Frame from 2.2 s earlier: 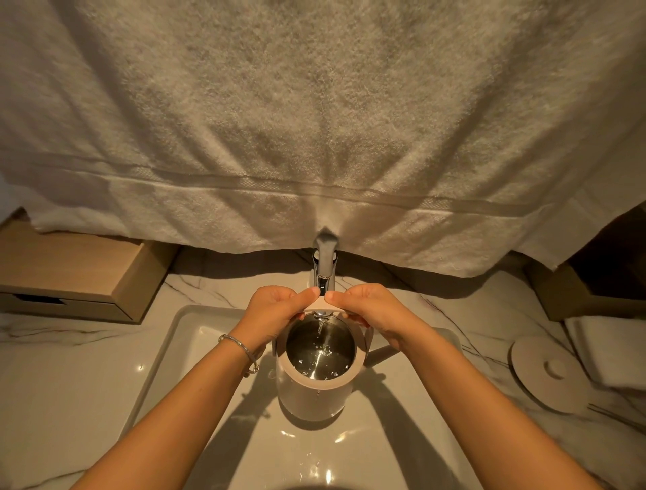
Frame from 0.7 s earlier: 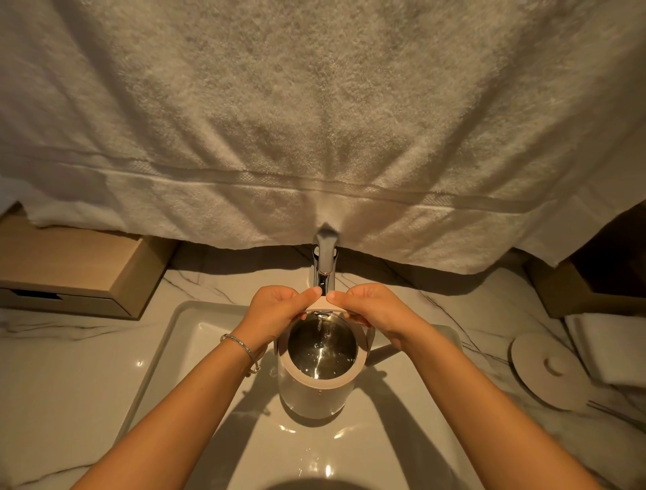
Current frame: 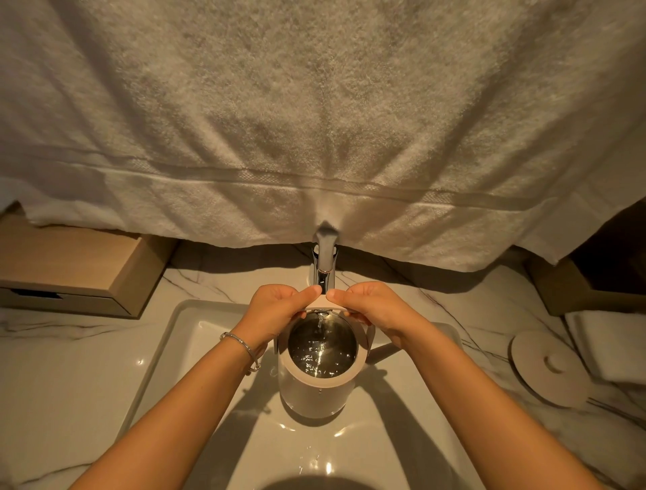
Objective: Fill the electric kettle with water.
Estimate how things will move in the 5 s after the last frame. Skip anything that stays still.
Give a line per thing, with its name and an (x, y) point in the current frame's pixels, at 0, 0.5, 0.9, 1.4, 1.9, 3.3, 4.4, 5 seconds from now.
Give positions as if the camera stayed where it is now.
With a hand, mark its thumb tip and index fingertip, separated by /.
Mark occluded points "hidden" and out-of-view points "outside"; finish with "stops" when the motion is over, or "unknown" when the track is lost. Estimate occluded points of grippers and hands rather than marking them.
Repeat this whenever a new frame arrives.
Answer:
right hand: (324, 289)/(345, 310) (321, 290)/(331, 310) (322, 288)/(337, 309) (322, 286)/(339, 305) (322, 287)/(340, 307) (324, 294)/(345, 313) (327, 286)/(348, 304) (326, 285)/(346, 306)

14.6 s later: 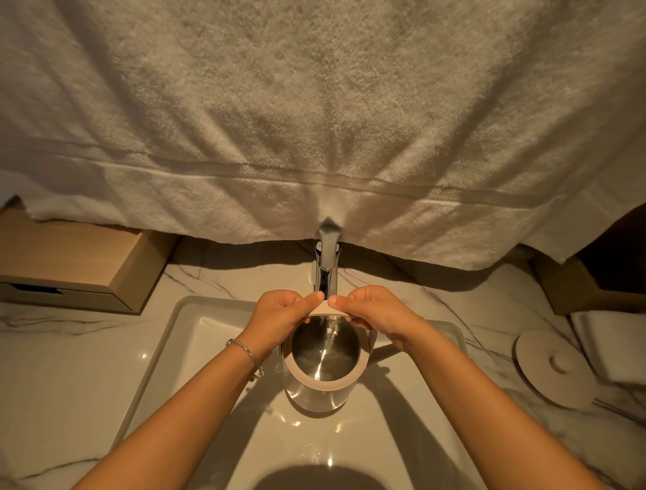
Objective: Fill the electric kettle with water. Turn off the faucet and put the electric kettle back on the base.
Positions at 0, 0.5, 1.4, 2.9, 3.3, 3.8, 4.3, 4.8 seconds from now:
pale pink electric kettle: (323, 360) (325, 355) (324, 355) (391, 486) outside outside outside outside
left hand: (319, 289)/(305, 318) (320, 291)/(309, 319) (319, 290)/(313, 316) (422, 465)/(380, 447) outside outside outside outside
right hand: (325, 295)/(350, 315) (329, 293)/(347, 313) (323, 250)/(329, 272) (482, 485)/outside outside outside outside outside

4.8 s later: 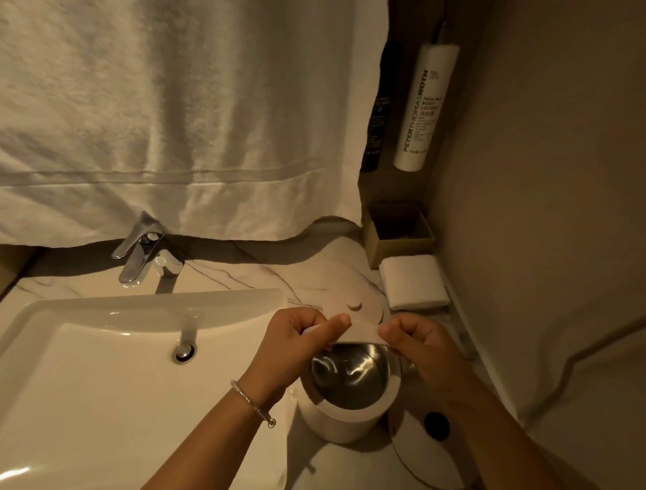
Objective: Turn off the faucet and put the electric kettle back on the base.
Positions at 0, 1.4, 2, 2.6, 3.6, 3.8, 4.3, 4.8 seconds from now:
pale pink electric kettle: (347, 386) (346, 369) stops
round kettle lid with knob: (353, 306) (353, 306) hidden hidden (345, 304) (351, 294) (381, 227) (347, 343)
left hand: (347, 317)/(330, 344) (321, 299)/(315, 333) (298, 395)/(286, 396) (300, 398)/(289, 403) (307, 287)/(311, 289) (314, 277)/(319, 278) (347, 216)/(343, 205) (320, 326)/(313, 316)
right hand: (383, 329)/(384, 346) (378, 331)/(377, 326) (371, 443)/(373, 442) (373, 429)/(371, 429) (344, 305)/(348, 298) (352, 301)/(354, 295) (365, 220)/(375, 206) (335, 340)/(341, 329)

